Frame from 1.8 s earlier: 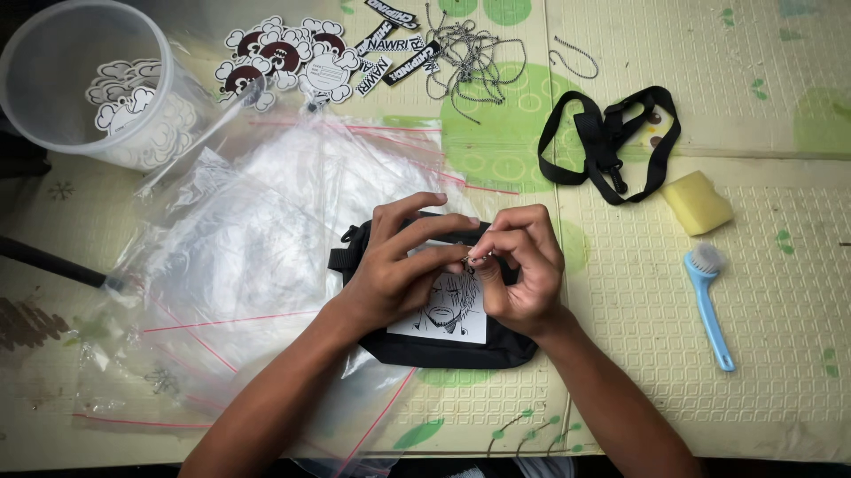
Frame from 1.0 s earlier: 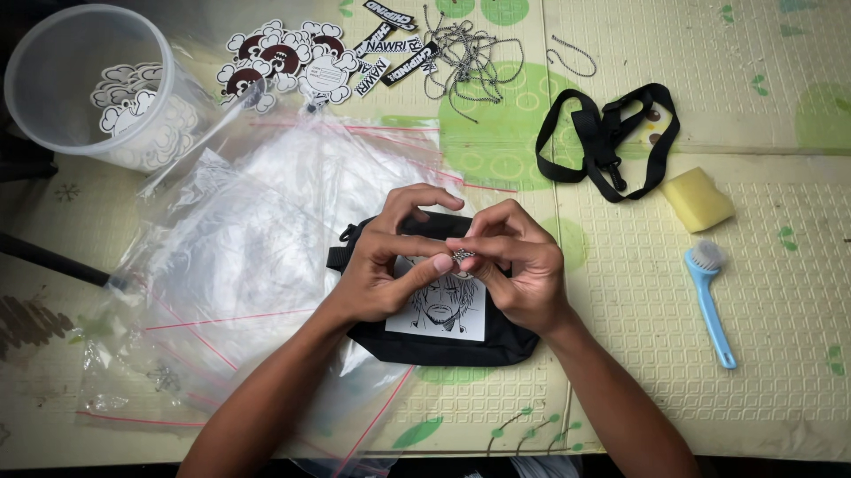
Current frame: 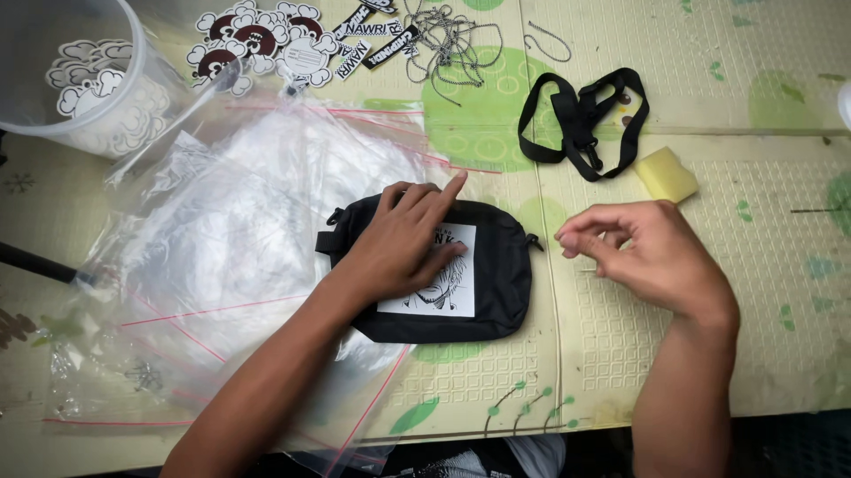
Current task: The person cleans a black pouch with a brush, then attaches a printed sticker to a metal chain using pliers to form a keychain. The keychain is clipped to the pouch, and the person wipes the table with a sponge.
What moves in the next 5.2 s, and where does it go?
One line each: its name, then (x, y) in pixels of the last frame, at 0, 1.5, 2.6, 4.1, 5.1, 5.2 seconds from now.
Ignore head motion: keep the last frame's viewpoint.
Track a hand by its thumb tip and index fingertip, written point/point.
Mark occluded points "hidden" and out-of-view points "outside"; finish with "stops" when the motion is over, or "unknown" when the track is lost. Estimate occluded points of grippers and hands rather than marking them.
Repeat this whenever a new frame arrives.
black pouch with printed patch: (432, 271) (427, 270) (421, 261) (419, 261) (411, 254) (410, 252)
skull and crossbones tag: hidden hidden (470, 316) (477, 295) (467, 293) (466, 290)
small metal ball chain: hidden hidden (470, 274) (481, 242) (476, 246) (473, 246)
left hand: (463, 247)/(464, 174) (476, 257)/(497, 242) (459, 243)/(469, 231) (469, 240)/(472, 221) (450, 255)/(469, 236) (443, 254)/(467, 235)
right hand: (561, 242)/(554, 240) (494, 326)/(493, 310) (474, 265)/(465, 266) (490, 231)/(494, 240) (476, 235)/(492, 238) (478, 237)/(486, 241)

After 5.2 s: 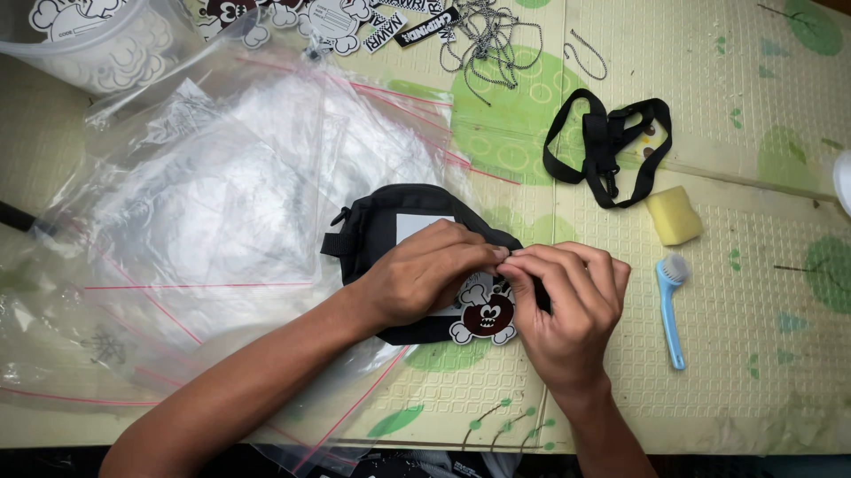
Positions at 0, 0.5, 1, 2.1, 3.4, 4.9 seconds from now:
skull and crossbones tag: (485, 313) (485, 313) (484, 315) (511, 339) (525, 226) (514, 227)
small metal ball chain: (500, 268) (505, 263) (500, 253) (509, 265) (495, 239) hidden
left hand: (471, 274)/(496, 256) (486, 255)/(502, 266) (485, 242)/(498, 244) (501, 291)/(510, 291) (486, 244)/(484, 239) (487, 258)/(472, 277)
right hand: (505, 259)/(512, 264) (508, 256)/(510, 264) (495, 253)/(509, 250) (517, 251)/(511, 250) (507, 266)/(498, 265) (523, 284)/(498, 282)

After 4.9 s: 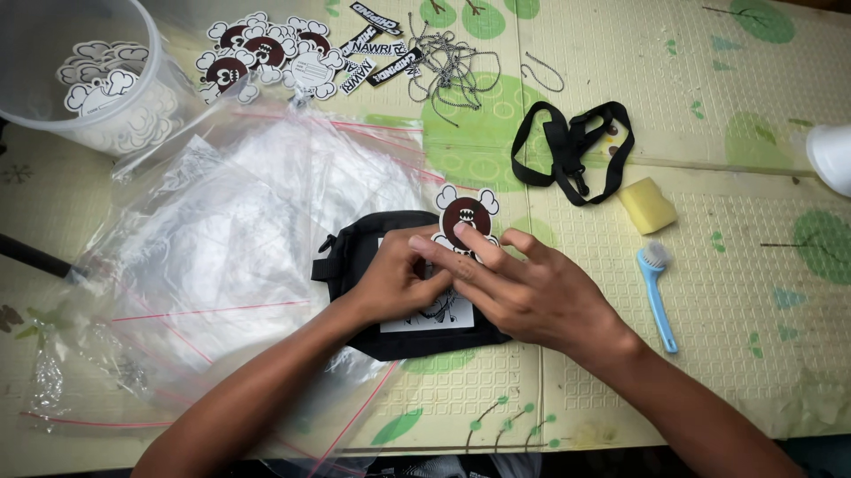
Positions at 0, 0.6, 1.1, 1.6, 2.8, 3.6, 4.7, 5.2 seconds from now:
black pouch with printed patch: (420, 285) (422, 282) (442, 292) stops
skull and crossbones tag: (467, 220) (470, 215) (497, 223) (506, 215) (520, 217) (527, 208) (514, 214) (512, 211)
small metal ball chain: hidden hidden (477, 249) (499, 233) (514, 229) (508, 230) (515, 229) (515, 230)
left hand: (458, 256)/(446, 275) (465, 253)/(470, 259) (468, 247)/(470, 243) (490, 230)/(492, 228) (508, 234)/(509, 231) stops
right hand: (479, 269)/(461, 272) (484, 277)/(465, 267) (487, 261)/(485, 259) (509, 240)/(506, 236) (531, 238)/(524, 233) (519, 236)/(514, 230) (527, 237)/(519, 232) (524, 231)/(516, 226)

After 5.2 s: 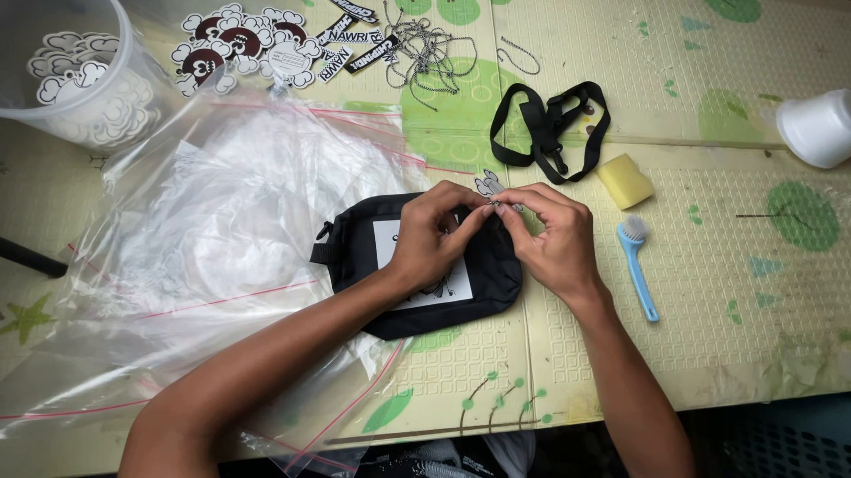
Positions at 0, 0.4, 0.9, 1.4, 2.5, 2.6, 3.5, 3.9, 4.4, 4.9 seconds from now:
small metal ball chain: (493, 203) (492, 205) (490, 203) (485, 203) (487, 207) (487, 207) (490, 216) (496, 210) (487, 214) (492, 174)
left hand: (485, 209)/(487, 202) (486, 212)/(489, 205) (484, 209)/(487, 209) (484, 209)/(484, 207) (481, 209)/(485, 210) (480, 208)/(484, 209) (479, 215)/(481, 214) (483, 219)/(487, 214) (478, 221)/(476, 220) (475, 245)/(467, 238)
right hand: (501, 203)/(493, 198) (502, 205)/(494, 199) (500, 206)/(494, 199) (495, 206)/(488, 205) (496, 203)/(497, 201) (496, 203)/(493, 201) (502, 218)/(499, 214) (502, 216)/(498, 213) (499, 221)/(496, 211) (419, 245)/(410, 227)

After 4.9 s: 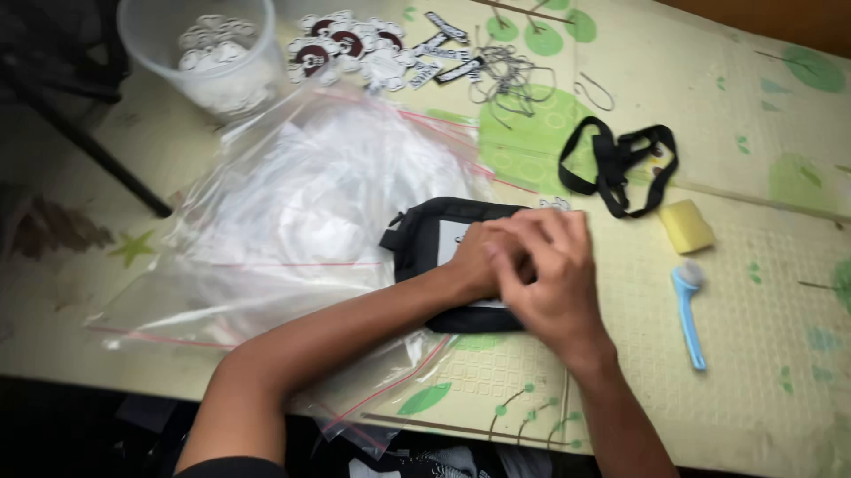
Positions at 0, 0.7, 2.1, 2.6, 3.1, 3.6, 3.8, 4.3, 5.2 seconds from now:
black pouch with printed patch: (479, 264) (479, 272) (548, 121) (515, 134) stops
skull and crossbones tag: (555, 204) (555, 204) (652, 133) (604, 156) stops
small metal ball chain: (563, 197) (586, 145) stops
clear zip bag with red seal: hidden hidden (368, 199) (368, 199) (343, 196) (370, 156) (420, 135) (574, 280) (618, 323)
yellow sponge: (686, 226) (686, 226) (686, 226) (686, 226) (686, 226) (686, 226) (686, 226) (699, 223) (724, 218)
left hand: (533, 260)/(525, 253) (526, 272)/(522, 261) (317, 251)/(297, 204) (237, 233)/(225, 213) (339, 325)/(306, 262) (354, 363)/(329, 307) (351, 359)/(329, 300) (342, 303)/(310, 236) (528, 361)/(543, 321)
right hand: (492, 245)/(488, 227) (267, 298)/(271, 247) (633, 120)/(639, 108) (418, 262)/(432, 227) (367, 197)/(403, 176) (408, 111)/(403, 109) (480, 63)/(470, 70) (694, 240)/(706, 221) (706, 232)/(757, 209)

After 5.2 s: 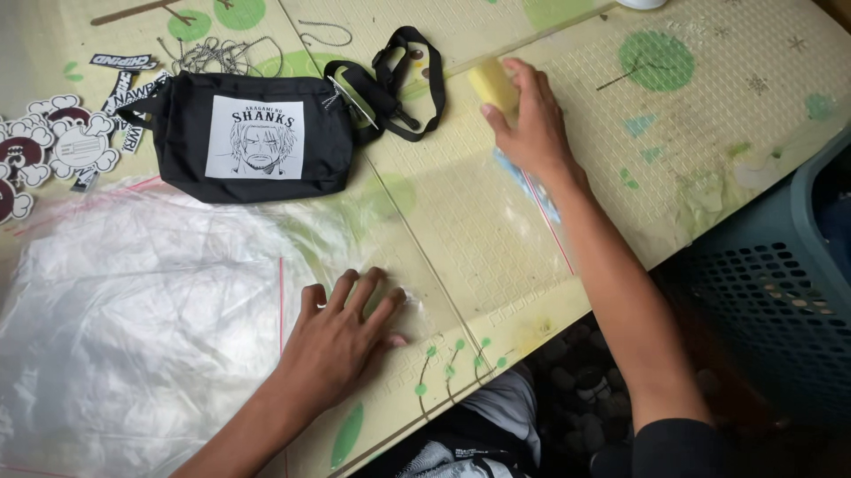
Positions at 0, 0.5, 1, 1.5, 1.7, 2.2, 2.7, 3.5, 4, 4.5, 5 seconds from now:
clear zip bag with red seal: (459, 246) (455, 237) (465, 214) stops
yellow sponge: (492, 86) (560, 203) (612, 165) (607, 155) (514, 230) (442, 294) (395, 251) (378, 213) stops
light blue brush: (529, 189) (514, 175) (562, 137) stops
stack of clear plastic bags: (153, 332) (153, 332) (153, 332) (153, 332) (153, 332) (153, 332) (153, 332) (162, 325) (161, 339) (161, 350) (169, 354)
left hand: (404, 339)/(395, 294) (394, 310)/(379, 251) (373, 287)/(360, 254) (385, 294)/(359, 239) (378, 314)/(349, 248) (397, 343)/(350, 247) (396, 341)/(342, 244) (316, 259)/(306, 213) (296, 256)/(251, 268) (204, 357)/(242, 309) (311, 227)/(314, 218)
right hand: (487, 108)/(508, 62) (524, 223)/(553, 205) (571, 173)/(603, 168) (559, 165)/(634, 141) (495, 247)/(520, 208) (435, 301)/(438, 265) (382, 255)/(402, 231) (367, 219)/(390, 195) stops

